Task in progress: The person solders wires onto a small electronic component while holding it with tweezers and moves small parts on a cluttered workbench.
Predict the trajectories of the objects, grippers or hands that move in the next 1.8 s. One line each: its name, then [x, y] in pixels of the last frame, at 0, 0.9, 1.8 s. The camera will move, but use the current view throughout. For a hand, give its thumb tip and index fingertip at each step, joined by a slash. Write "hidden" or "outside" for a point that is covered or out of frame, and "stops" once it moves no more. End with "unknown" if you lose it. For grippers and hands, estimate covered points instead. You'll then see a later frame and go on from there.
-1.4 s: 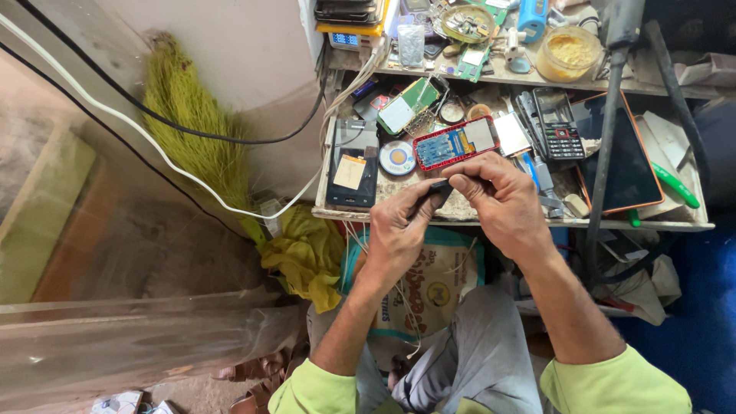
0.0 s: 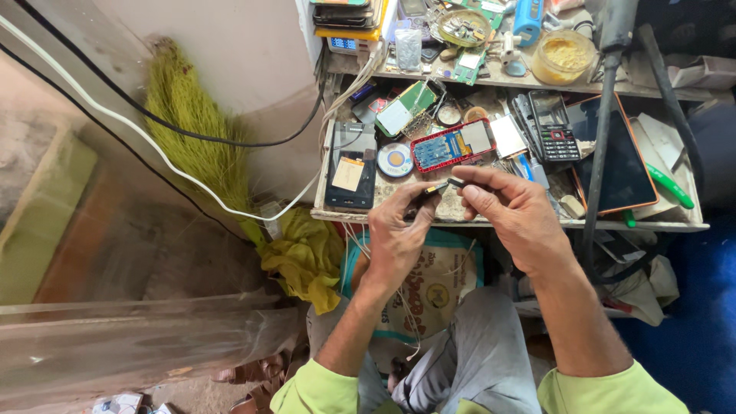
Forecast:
right hand: [469, 193]/[458, 175] [475, 187]/[476, 175] [459, 201]/[459, 186]

